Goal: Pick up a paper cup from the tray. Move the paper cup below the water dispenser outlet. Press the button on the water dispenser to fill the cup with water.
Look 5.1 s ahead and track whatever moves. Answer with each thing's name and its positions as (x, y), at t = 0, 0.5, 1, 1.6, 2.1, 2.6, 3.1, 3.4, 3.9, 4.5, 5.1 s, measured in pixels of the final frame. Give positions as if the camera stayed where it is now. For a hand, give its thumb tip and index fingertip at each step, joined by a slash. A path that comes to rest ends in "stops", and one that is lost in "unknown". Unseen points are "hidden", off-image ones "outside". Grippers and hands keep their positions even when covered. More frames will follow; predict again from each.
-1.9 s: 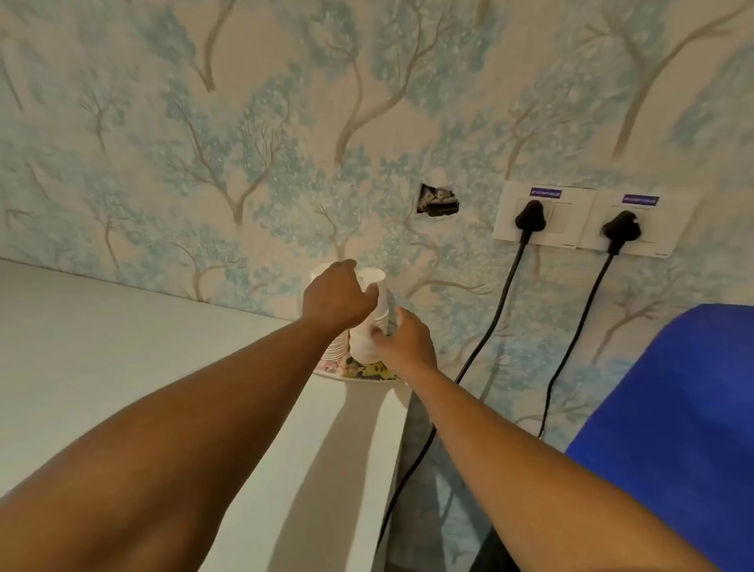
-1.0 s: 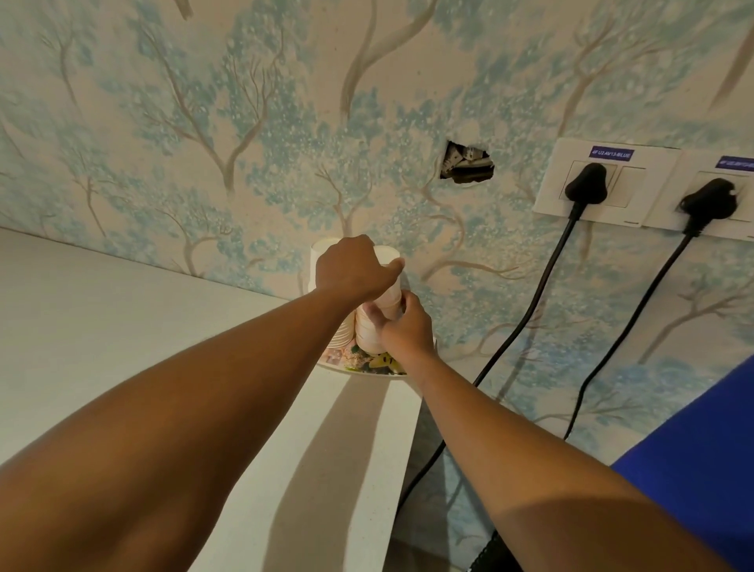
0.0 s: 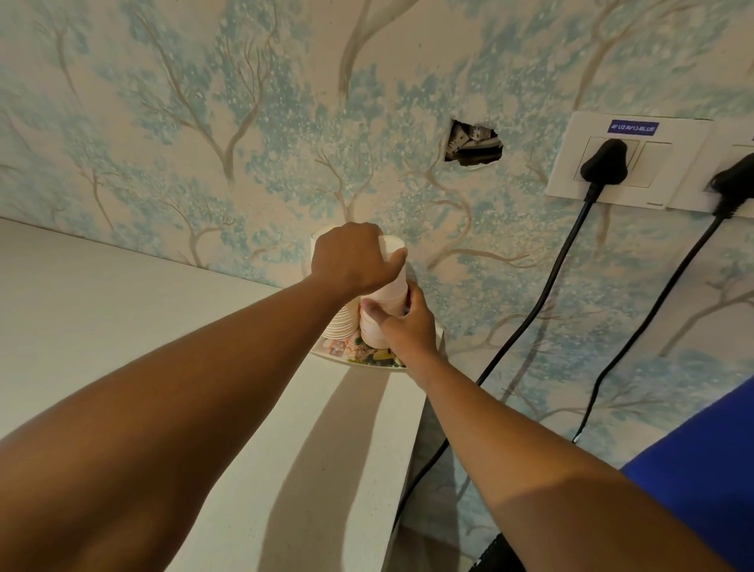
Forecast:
white paper cup: (390, 262) (391, 243) (367, 181) (373, 306) (399, 477) outside outside outside outside outside outside
left hand: (405, 243)/(377, 234) (403, 215)/(374, 212) (344, 134)/(343, 162) (335, 268)/(351, 301) (411, 448)/(412, 481) outside outside outside outside outside outside
right hand: (362, 300)/(395, 279) (361, 304)/(392, 282) (351, 296)/(417, 263) (341, 365)/(405, 289) (350, 536)/(410, 420) outside outside outside outside outside outside

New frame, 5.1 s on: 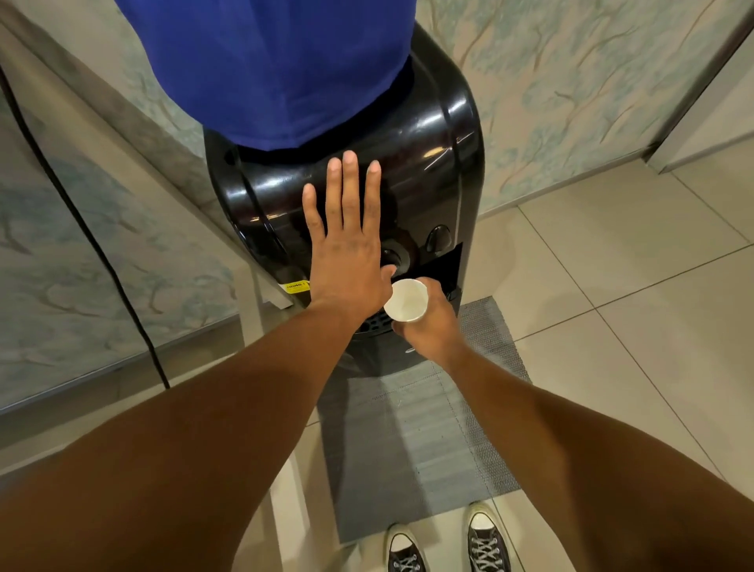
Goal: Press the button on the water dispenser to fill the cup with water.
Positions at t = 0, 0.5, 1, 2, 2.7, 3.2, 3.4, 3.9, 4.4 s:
white paper cup: (406, 301) (403, 286) (403, 287) (400, 290) (398, 292) (399, 291) (399, 292) (398, 294) (398, 322)
left hand: (395, 264)/(363, 167) (388, 253)/(369, 163) (387, 254)/(371, 166) (384, 253)/(372, 167) (387, 256)/(372, 166) (388, 255)/(373, 164) (389, 257)/(372, 165) (397, 263)/(372, 164) (392, 248)/(372, 164)
right hand: (388, 323)/(411, 281) (382, 295)/(406, 266) (381, 305)/(404, 275) (376, 308)/(400, 272) (376, 311)/(401, 276) (377, 309)/(400, 274) (375, 306)/(397, 276) (379, 313)/(401, 279) (384, 349)/(402, 301)

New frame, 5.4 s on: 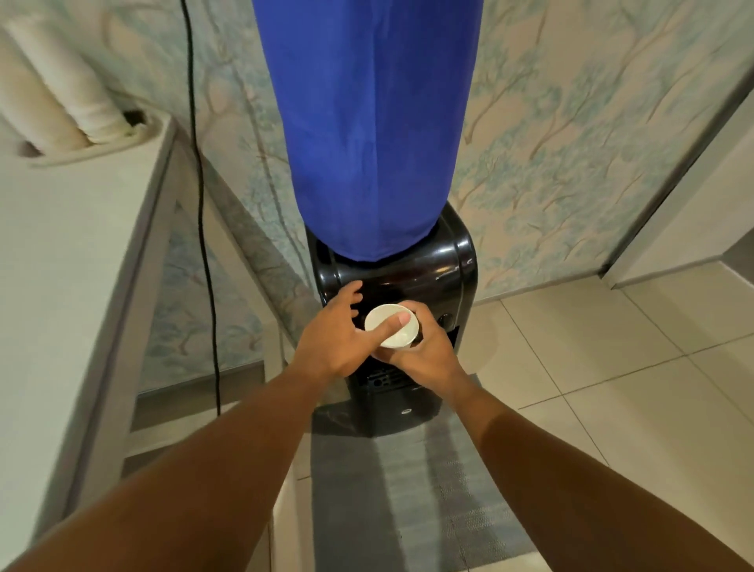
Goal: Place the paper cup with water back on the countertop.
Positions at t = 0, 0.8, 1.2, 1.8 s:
white paper cup: (391, 327) (254, 252) (81, 218) outside
left hand: (408, 316)/(361, 277) (286, 261)/(268, 238) (95, 215)/(90, 196) outside
right hand: (371, 353)/(394, 307) (245, 295)/(262, 230) (95, 268)/(100, 201) outside

